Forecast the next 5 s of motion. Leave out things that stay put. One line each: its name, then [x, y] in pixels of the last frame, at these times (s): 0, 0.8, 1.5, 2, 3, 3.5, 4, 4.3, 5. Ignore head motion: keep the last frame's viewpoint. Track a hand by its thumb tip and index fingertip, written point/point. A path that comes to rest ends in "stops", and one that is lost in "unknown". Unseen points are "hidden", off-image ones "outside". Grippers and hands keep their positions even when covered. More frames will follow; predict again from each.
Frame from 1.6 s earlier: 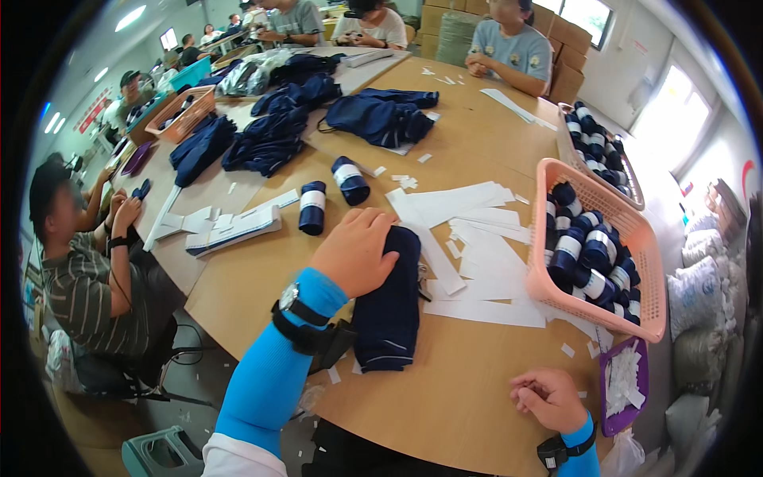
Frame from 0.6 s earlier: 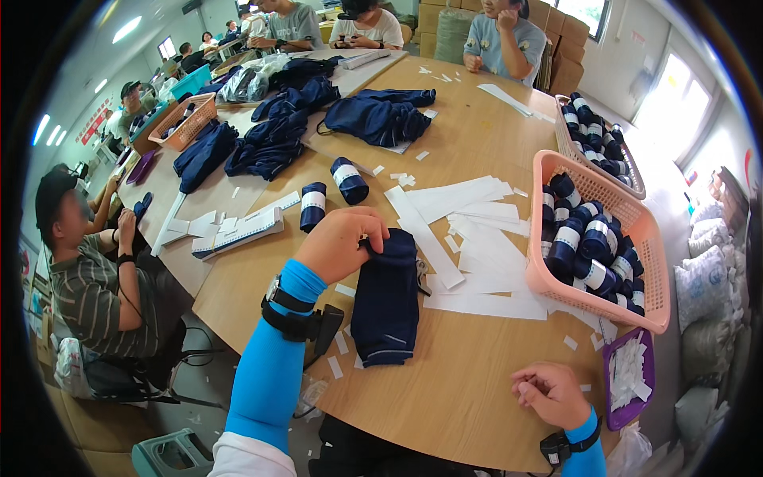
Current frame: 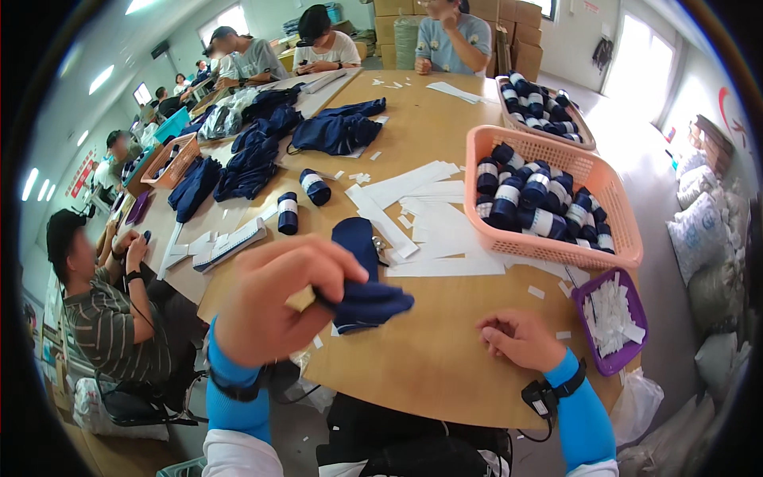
pair of navy socks: [367, 304] [452, 358] [447, 356] [446, 356] [451, 355] [453, 354] stops
left hand: [341, 294]/[330, 292] [429, 359]/[420, 351] [404, 319]/[410, 311] [406, 317]/[413, 305] [446, 367]/[450, 321] [447, 366]/[450, 321] unknown
right hand: [486, 332]/[479, 329] [476, 364]/[475, 317] [489, 384]/[468, 340] [480, 389]/[465, 372] [502, 394]/[498, 387] [484, 410]/[476, 405] [483, 410]/[477, 406] [491, 418]/[489, 419] [493, 422]/[493, 419]

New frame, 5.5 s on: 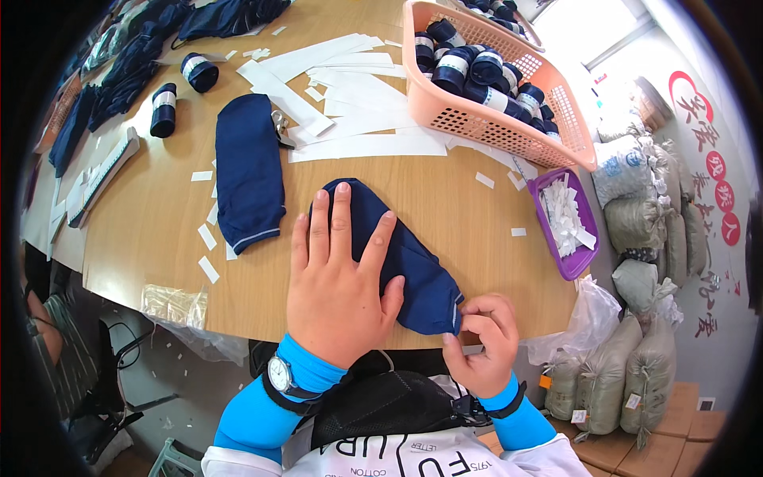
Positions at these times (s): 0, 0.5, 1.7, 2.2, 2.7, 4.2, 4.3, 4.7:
pair of navy socks: [398, 259] [399, 261] [401, 261] [397, 262] [407, 257] [361, 213] [364, 216] [372, 230]
left hand: [388, 279]/[387, 218] [388, 278]/[386, 217] [390, 284]/[389, 218] [395, 288]/[393, 219] [396, 277]/[392, 213] [374, 261]/[379, 209] unknown
right hand: [447, 333]/[462, 328] [477, 335]/[470, 330] [477, 320]/[469, 301] [457, 374]/[450, 347] [488, 377]/[497, 340] unknown

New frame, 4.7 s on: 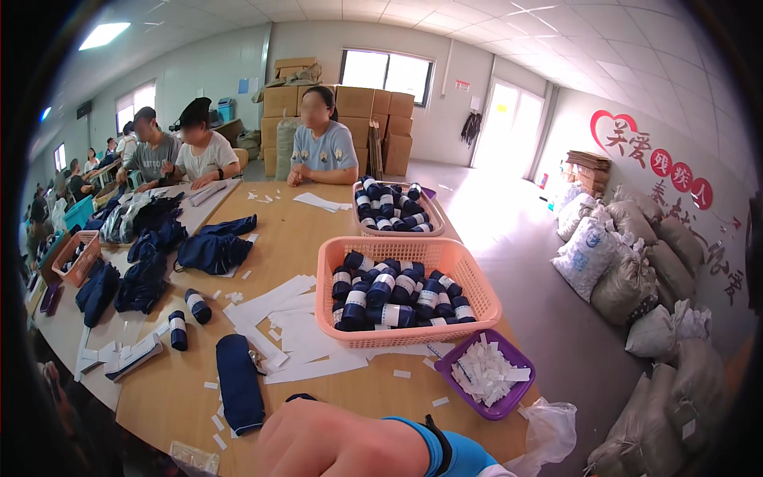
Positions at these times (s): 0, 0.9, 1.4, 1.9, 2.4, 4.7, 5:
pair of navy socks: [325, 422] [341, 441] [350, 440] [349, 438] [348, 437] [336, 438] [336, 438]

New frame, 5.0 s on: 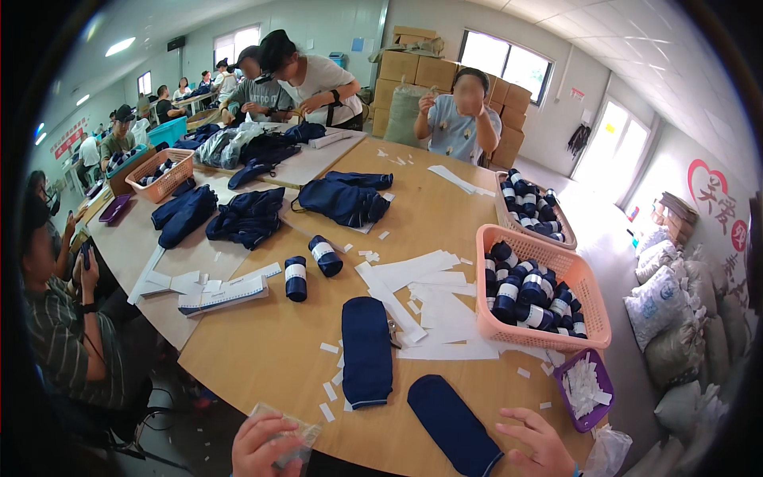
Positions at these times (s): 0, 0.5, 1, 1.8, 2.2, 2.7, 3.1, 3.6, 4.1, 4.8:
left hand: [304, 460]/[298, 440] [321, 403]/[322, 383] [328, 401]/[328, 383] [327, 402]/[328, 386] [328, 406]/[332, 390] [331, 407]/[332, 392] [333, 401]/[334, 384] [331, 402]/[334, 387] [327, 397]/[329, 384] [324, 393]/[326, 384]
right hand: [505, 458]/[501, 433] [489, 471]/[502, 438] [497, 455]/[500, 432] [502, 464]/[505, 443] [505, 462]/[507, 443] [506, 463]/[508, 445] [506, 457]/[509, 438] [504, 459]/[508, 439] stops

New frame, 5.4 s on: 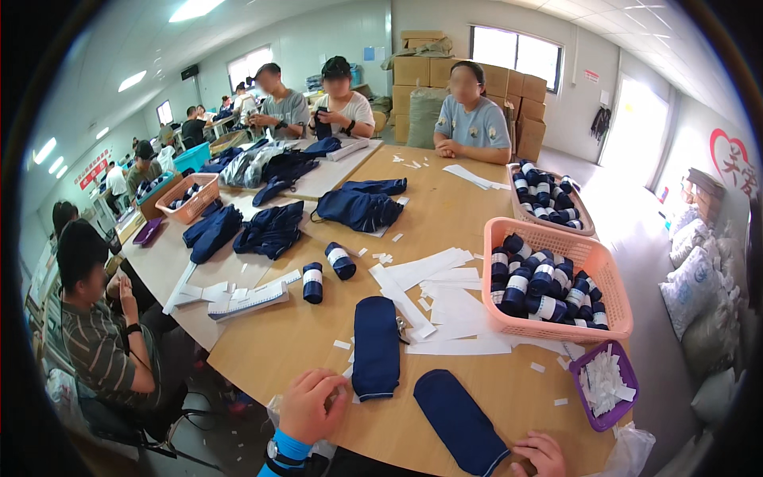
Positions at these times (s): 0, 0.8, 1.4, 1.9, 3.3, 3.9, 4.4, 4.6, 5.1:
navy eye mask: hidden hidden [365, 210] [387, 214] [555, 310] [514, 475] outside outside [524, 435]
left hand: [341, 393]/[343, 382] [341, 226]/[349, 194] [346, 227]/[351, 211] [362, 218]/[364, 195] [476, 405]/[487, 343] outside [485, 471]/[497, 453] [478, 463]/[505, 441] [507, 458]/[512, 450]
right hand: [517, 464]/[519, 449] [529, 460]/[533, 444] [529, 461]/[534, 447] [529, 458]/[532, 445] [577, 464]/[543, 413] [546, 473]/[503, 454] outside/[480, 476] outside/[495, 444] [533, 438]/[514, 410]

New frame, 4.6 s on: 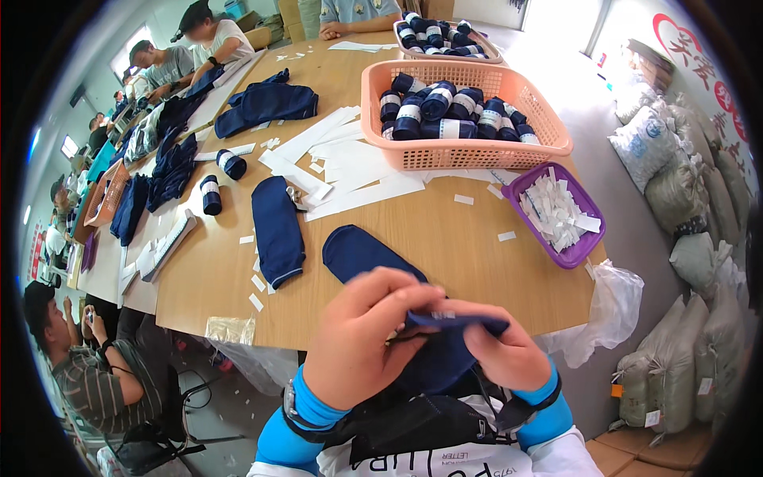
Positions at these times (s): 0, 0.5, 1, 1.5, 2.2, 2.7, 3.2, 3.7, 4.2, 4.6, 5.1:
pair of navy socks: [372, 259] [372, 259] [372, 259] [372, 259] [392, 286] [351, 288] [350, 280] [358, 315] [334, 297] [429, 292] [437, 286]
navy eye mask: [444, 346] [459, 280] [434, 302] [431, 297] [480, 315] [484, 320] [490, 324] [431, 303] [416, 277] [402, 247] [402, 247]
left hand: [413, 330]/[431, 291] [450, 317]/[447, 302] [398, 316]/[397, 300] [426, 350]/[438, 322] [346, 242]/[334, 238] [354, 350]/[352, 316] [336, 271]/[326, 233] [376, 368]/[388, 335] [327, 328]/[333, 289] [425, 336]/[436, 299] [452, 345]/[450, 310]
right hand: [484, 349]/[422, 298] [468, 281]/[438, 251] [433, 314]/[412, 288] [463, 298]/[431, 290] [486, 286]/[479, 288] [489, 293]/[480, 296] [493, 294]/[485, 293] [433, 287]/[433, 253] [459, 342]/[459, 317] [448, 350]/[453, 333] [462, 349]/[467, 329]

